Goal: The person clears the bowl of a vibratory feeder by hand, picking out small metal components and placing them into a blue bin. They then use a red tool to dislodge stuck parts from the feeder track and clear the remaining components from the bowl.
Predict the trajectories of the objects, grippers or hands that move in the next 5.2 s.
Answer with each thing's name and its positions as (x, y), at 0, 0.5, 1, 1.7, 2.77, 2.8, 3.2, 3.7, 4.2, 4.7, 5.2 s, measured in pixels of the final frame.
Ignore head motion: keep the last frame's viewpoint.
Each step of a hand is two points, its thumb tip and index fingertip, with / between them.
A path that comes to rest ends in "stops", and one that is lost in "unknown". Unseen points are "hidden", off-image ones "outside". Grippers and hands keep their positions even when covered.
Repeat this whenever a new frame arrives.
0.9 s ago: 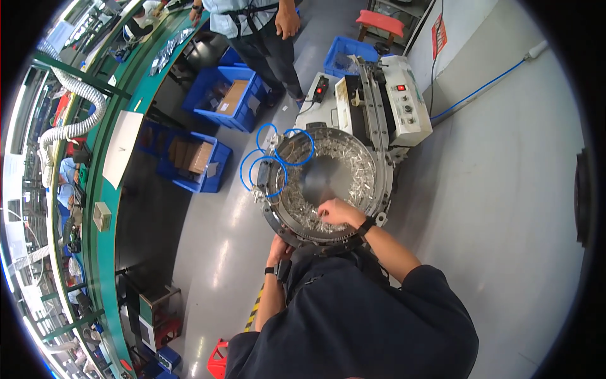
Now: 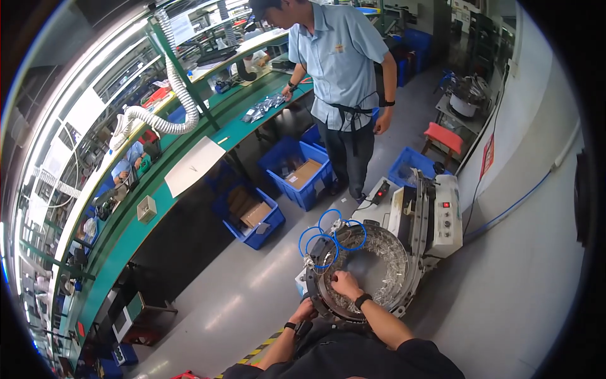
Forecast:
left hand: (320, 298)/(323, 302) (316, 281)/(320, 283) (317, 281)/(321, 285) (316, 282)/(321, 284) (318, 283)/(323, 282) (318, 282)/(322, 281) (316, 282)/(321, 282) (314, 281)/(319, 282) (314, 283)/(316, 286) stops
right hand: (332, 282)/(335, 278) (329, 275)/(331, 272) (326, 275)/(328, 272) (325, 277)/(327, 275) (326, 278)/(326, 272) (326, 279)/(325, 273) (328, 285)/(328, 280) (324, 279)/(327, 273) (323, 279)/(326, 275) (325, 282)/(324, 278) (324, 284)/(322, 281)

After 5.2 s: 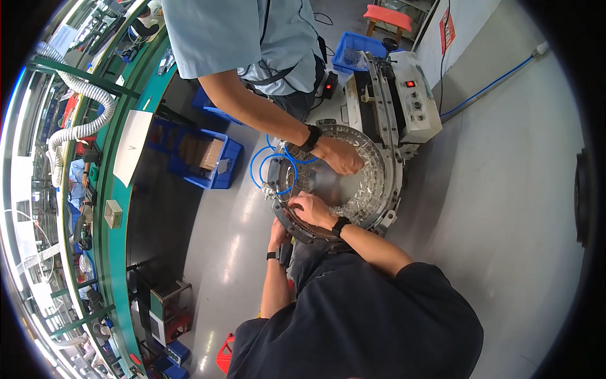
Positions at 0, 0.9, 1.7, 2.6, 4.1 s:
right hand: (298, 207)/(294, 205) (303, 201)/(300, 194) (305, 204)/(305, 202) (306, 202)/(304, 197) (299, 206)/(298, 202)

